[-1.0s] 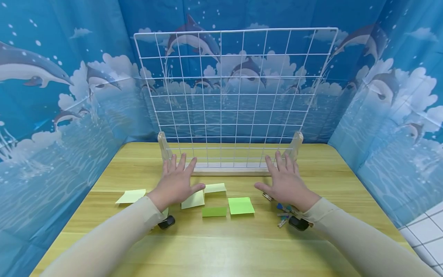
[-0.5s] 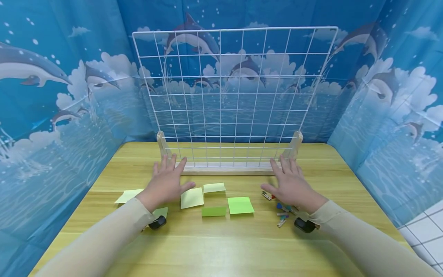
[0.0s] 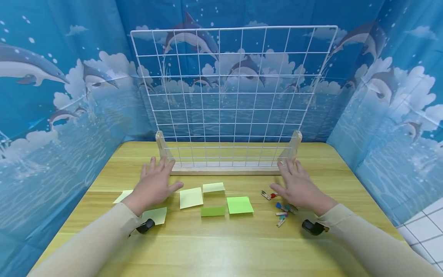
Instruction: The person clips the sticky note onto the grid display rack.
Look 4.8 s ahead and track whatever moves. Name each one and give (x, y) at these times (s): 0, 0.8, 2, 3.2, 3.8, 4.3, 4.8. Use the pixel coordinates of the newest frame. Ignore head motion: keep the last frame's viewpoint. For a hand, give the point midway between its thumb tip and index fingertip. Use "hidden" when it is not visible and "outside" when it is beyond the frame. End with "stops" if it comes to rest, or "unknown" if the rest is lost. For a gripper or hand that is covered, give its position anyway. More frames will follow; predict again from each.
left hand: (186, 171) (159, 174) (134, 182) (131, 189) stops
right hand: (281, 173) (290, 183) (298, 195) (297, 203) stops

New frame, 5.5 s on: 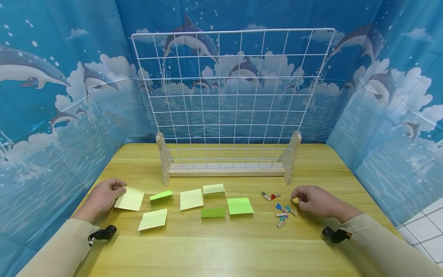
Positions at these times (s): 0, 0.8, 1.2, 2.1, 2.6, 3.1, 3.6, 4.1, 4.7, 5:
pale yellow sticky note: (130, 199) (142, 178) (153, 167) (176, 142) (183, 132) (182, 125) stops
wooden clip with yellow heart: (296, 201) (293, 192) (280, 188) (261, 170) (253, 165) (248, 163) (241, 158) (215, 132) (196, 112) (194, 110)
left hand: (133, 188) (140, 168) (150, 157) (173, 131) (179, 118) (178, 113) (181, 110) stops
right hand: (301, 203) (298, 193) (286, 187) (268, 170) (260, 165) (256, 163) (248, 157) (223, 131) (204, 109) (202, 106)

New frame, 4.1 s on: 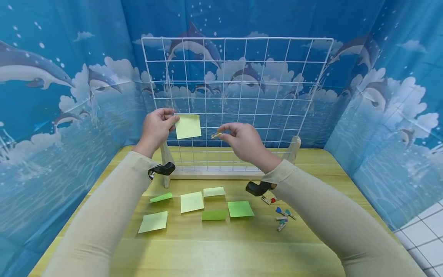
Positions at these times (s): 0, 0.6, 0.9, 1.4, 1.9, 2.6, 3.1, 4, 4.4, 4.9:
wooden clip with yellow heart: (217, 135) (199, 115) (197, 113) (194, 112) stops
right hand: (225, 134) (207, 112) (204, 110) (202, 110) stops

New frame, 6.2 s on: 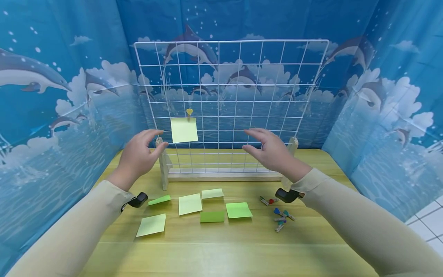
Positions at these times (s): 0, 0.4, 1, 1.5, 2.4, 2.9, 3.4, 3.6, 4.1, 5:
left hand: (173, 137) (172, 147) (171, 155) (171, 161) (170, 170) unknown
right hand: (250, 138) (257, 145) (266, 154) (272, 160) (281, 170) (282, 175) (283, 179) (283, 181) (285, 185) (290, 194)

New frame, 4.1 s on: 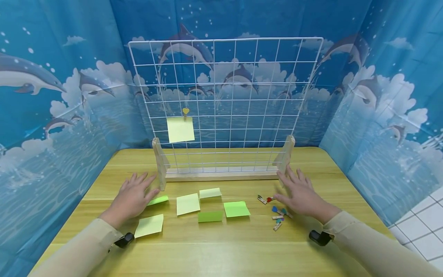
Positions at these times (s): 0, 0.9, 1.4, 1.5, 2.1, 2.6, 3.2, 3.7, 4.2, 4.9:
left hand: (164, 182) (162, 187) (162, 193) (162, 195) (161, 199) (161, 200) (159, 200) (160, 201) (160, 200) (159, 197)
right hand: (282, 184) (287, 192) (289, 198) (289, 199) (290, 205) (290, 208) (291, 209) (292, 210) (293, 212) (295, 213)

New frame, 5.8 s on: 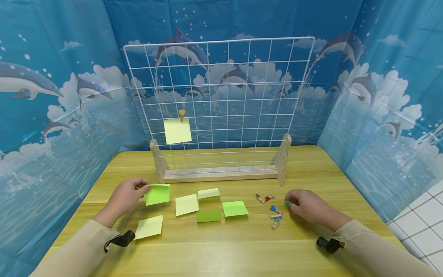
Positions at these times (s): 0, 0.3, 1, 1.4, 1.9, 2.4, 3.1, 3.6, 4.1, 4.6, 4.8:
bright green sticky note: (158, 195) (160, 190) (167, 178) (169, 174) (173, 165) (184, 154) (197, 143) (201, 138) (206, 134) (207, 131) (207, 130)
wooden clip with teal heart: (289, 203) (288, 200) (286, 192) stops
left hand: (158, 186) (160, 181) (166, 169) (168, 165) (171, 155) (182, 144) (195, 132) (198, 127) (202, 118) stops
right hand: (294, 205) (293, 201) (289, 192) stops

